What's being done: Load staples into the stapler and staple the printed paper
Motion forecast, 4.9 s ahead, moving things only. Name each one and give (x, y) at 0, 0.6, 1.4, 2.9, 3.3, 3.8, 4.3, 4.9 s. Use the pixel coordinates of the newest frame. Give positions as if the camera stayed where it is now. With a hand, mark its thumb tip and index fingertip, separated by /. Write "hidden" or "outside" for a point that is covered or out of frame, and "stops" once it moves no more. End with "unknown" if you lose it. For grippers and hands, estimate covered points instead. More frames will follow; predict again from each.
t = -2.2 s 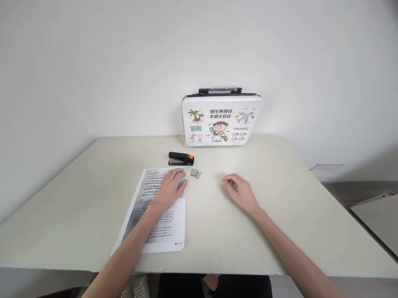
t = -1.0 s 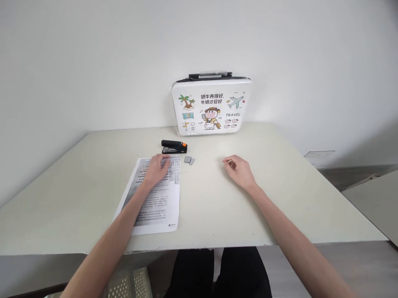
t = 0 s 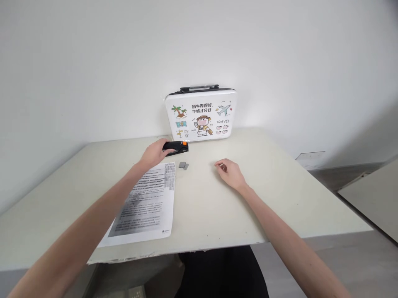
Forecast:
black stapler with orange button: (175, 147) (218, 185) (217, 186) (217, 187) (217, 187) (217, 187) (217, 187) (206, 174)
left hand: (174, 150)/(171, 146) (217, 189)/(216, 181) (202, 193)/(196, 193) unknown
right hand: (218, 167)/(215, 168) (217, 162)/(214, 169) (218, 162)/(213, 173) (215, 166)/(213, 174) (215, 166)/(214, 174) (215, 166)/(214, 175) (217, 165)/(214, 174) (222, 160)/(216, 166)

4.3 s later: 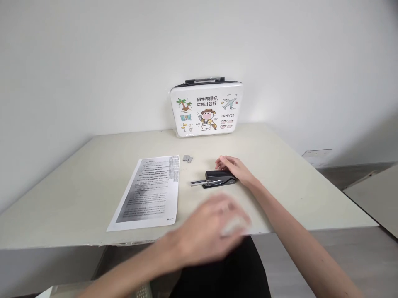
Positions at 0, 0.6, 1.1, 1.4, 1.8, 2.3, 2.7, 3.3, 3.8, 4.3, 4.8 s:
black stapler with orange button: (220, 178) (209, 165) (209, 168) (211, 166) (188, 145) (163, 147) stops
printed paper: (149, 190) (149, 190) (149, 190) (149, 190) (149, 190) (149, 190) (149, 190) (149, 190) (149, 199) (149, 195) (149, 195)
strip of staples: (186, 158) (186, 158) (186, 158) (186, 158) (186, 158) (186, 158) (186, 156) (178, 153) stops
strip of staples: (190, 160) (190, 160) (190, 160) (190, 160) (190, 160) (190, 160) (190, 159) (183, 153) stops
right hand: (220, 157)/(217, 166) (226, 152)/(219, 158) (213, 164)/(212, 164) (215, 163)/(212, 162) (217, 159)/(215, 153) (213, 159)/(211, 157) (213, 160)/(211, 158) (213, 161)/(211, 162) (213, 163)/(211, 164) (216, 159)/(216, 162) (218, 157)/(218, 160)

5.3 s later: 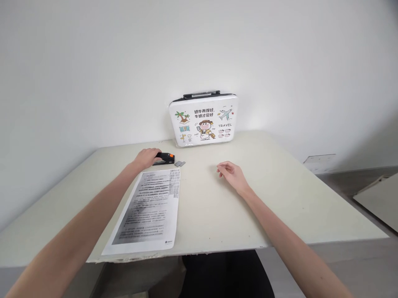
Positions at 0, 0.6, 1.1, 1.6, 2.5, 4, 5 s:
black stapler with orange button: (163, 158) (204, 172) (220, 185) stops
strip of staples: (182, 164) (182, 164) (182, 164) (182, 164) (182, 162) (198, 187) hidden
left hand: (163, 158)/(161, 156) (199, 171)/(199, 167) (218, 186)/(218, 180) (207, 189)/(203, 190) (184, 163)/(183, 162) (198, 188)/(199, 186) (197, 187)/(198, 188)

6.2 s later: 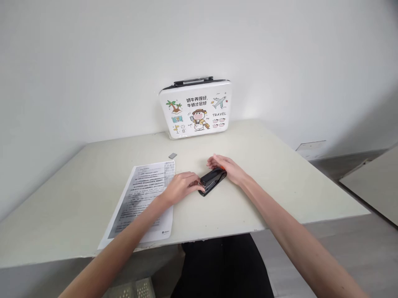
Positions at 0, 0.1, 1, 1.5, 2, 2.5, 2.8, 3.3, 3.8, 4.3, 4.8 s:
black stapler with orange button: (212, 180) (212, 181) (211, 183) (213, 183) (217, 186) (216, 186) stops
printed paper: (144, 201) (144, 201) (165, 210) (178, 210) (178, 211) (183, 209) (185, 211) stops
left hand: (206, 189)/(199, 187) (203, 190)/(198, 185) (182, 241)/(196, 221) (198, 242)/(217, 225) (215, 255)/(213, 212) (210, 201)/(209, 178) stops
right hand: (213, 155)/(209, 164) (213, 155)/(209, 164) (210, 162)/(216, 176) (218, 164)/(220, 180) (218, 165)/(218, 179) (198, 168)/(196, 173) (201, 170)/(198, 171) (201, 171)/(199, 172) (201, 169)/(199, 172) (201, 172)/(198, 173) (201, 173)/(198, 174)

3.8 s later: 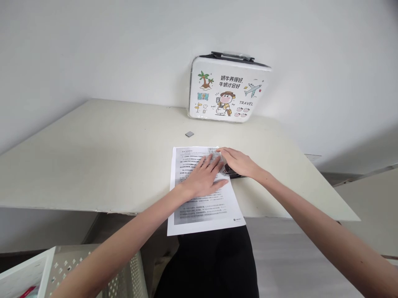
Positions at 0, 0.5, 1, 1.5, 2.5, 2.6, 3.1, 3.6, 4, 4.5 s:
black stapler with orange button: (234, 171) (232, 172) (232, 172) (232, 172) (233, 172) (233, 172) (233, 172) (241, 168) (235, 170) (252, 174)
right hand: (223, 150)/(216, 153) (222, 153)/(215, 154) (221, 154)/(215, 155) (222, 155)/(214, 157) (222, 152)/(215, 155) (222, 153)/(216, 155) (221, 155)/(215, 156) (218, 159)/(213, 151) (228, 150)/(220, 153) (253, 178)/(251, 171)

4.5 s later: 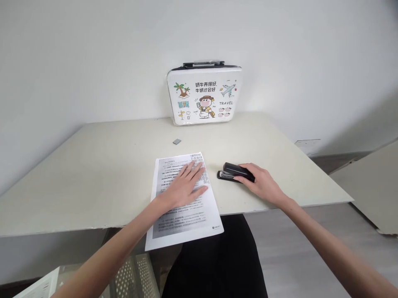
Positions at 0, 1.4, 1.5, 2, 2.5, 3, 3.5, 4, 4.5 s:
black stapler with orange button: (236, 173) (262, 156) (266, 155) (266, 155) (232, 153) (195, 151) (195, 151) (194, 150) (190, 153)
printed paper: hidden (226, 163) (231, 156) (255, 143) (251, 147) stops
right hand: (237, 177)/(236, 170) (265, 160)/(264, 156) (269, 160)/(269, 155) (268, 160)/(270, 154) (233, 157)/(234, 153) (200, 147)/(198, 148) (206, 143)/(202, 148) (203, 153)/(197, 151) (198, 155)/(191, 160)

